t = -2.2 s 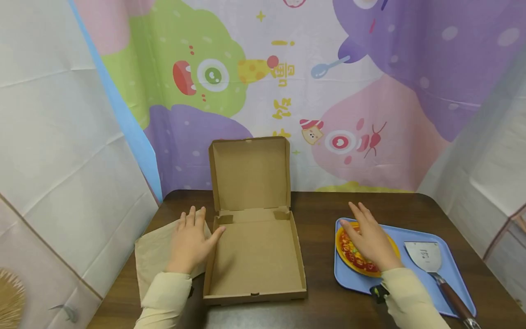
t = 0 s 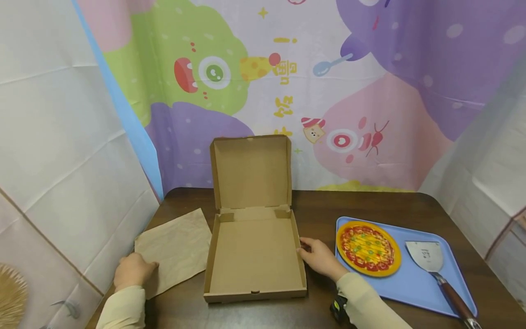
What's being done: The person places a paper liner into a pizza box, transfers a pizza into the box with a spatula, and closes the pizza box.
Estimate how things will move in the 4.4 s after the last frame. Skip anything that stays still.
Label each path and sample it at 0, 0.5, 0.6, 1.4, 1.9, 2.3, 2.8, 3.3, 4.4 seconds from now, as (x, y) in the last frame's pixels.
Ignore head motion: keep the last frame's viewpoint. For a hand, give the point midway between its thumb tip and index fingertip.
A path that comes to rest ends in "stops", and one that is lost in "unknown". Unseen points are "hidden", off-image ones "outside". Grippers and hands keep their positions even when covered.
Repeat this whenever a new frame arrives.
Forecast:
brown paper liner: (174, 250) (174, 252) (174, 253) (169, 241) (164, 234) (165, 227) (166, 220) (180, 213) (239, 233)
left hand: (152, 258) (146, 263) (145, 263) (136, 246) (129, 241) (133, 234) (134, 225) (146, 222) (203, 233)

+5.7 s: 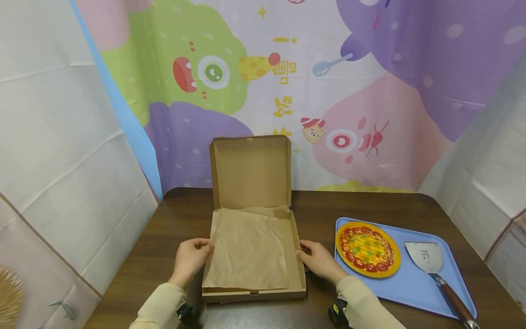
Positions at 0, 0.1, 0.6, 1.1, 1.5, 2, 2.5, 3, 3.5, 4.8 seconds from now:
brown paper liner: (247, 249) (247, 249) (249, 251) (251, 253) (251, 253) (252, 255) (253, 255) (256, 255) stops
left hand: (213, 241) (213, 241) (213, 244) (214, 245) (214, 245) (217, 247) (217, 251) (218, 253) (221, 255) (241, 234)

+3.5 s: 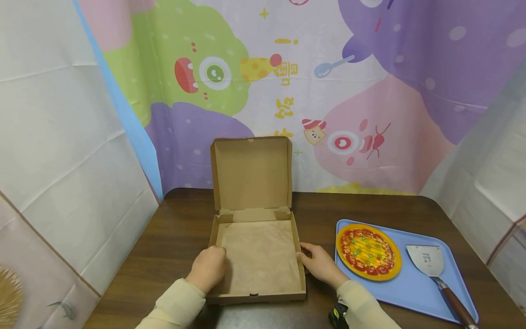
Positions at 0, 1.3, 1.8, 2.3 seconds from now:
left hand: (221, 256) (241, 236) (270, 241) (306, 253)
right hand: (293, 246) (293, 245) (306, 238) (352, 230)

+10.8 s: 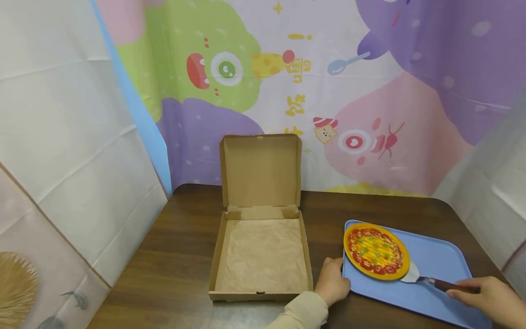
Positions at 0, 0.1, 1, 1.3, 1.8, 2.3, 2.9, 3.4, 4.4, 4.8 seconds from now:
toy pizza: (376, 251) (377, 251) (376, 251) (376, 251) (376, 250) (375, 249) (372, 245) (378, 245) (382, 237) (382, 231)
metal spatula with wooden handle: (424, 279) (421, 277) (413, 272) (412, 272) (411, 273) (410, 273) (405, 271) (411, 273) (417, 265) (417, 259)
right hand: (438, 285) (434, 285) (418, 277) (418, 275) (417, 276) (416, 277) (411, 276) (417, 277) (425, 271) (425, 266)

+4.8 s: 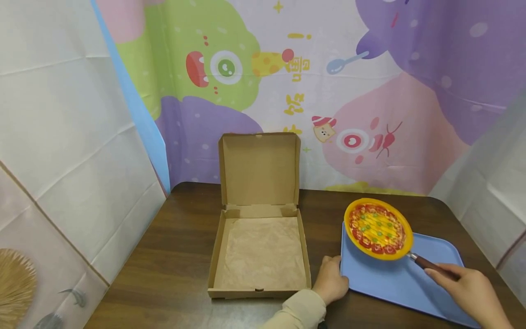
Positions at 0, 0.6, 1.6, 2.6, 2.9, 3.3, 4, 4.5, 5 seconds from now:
toy pizza: (378, 228) (369, 223) (339, 217) (294, 225) (288, 226) (280, 227) (270, 233) (266, 239) (264, 244)
metal spatula with wooden handle: (412, 256) (404, 248) (374, 239) (329, 237) (323, 239) (315, 239) (304, 242) (300, 247) (297, 249)
left hand: (338, 262) (343, 254) (271, 221) (207, 231) (213, 235) (216, 238) stops
right hand: (420, 262) (412, 255) (381, 245) (337, 242) (331, 241) (323, 241) (313, 243) (308, 247) (304, 249)

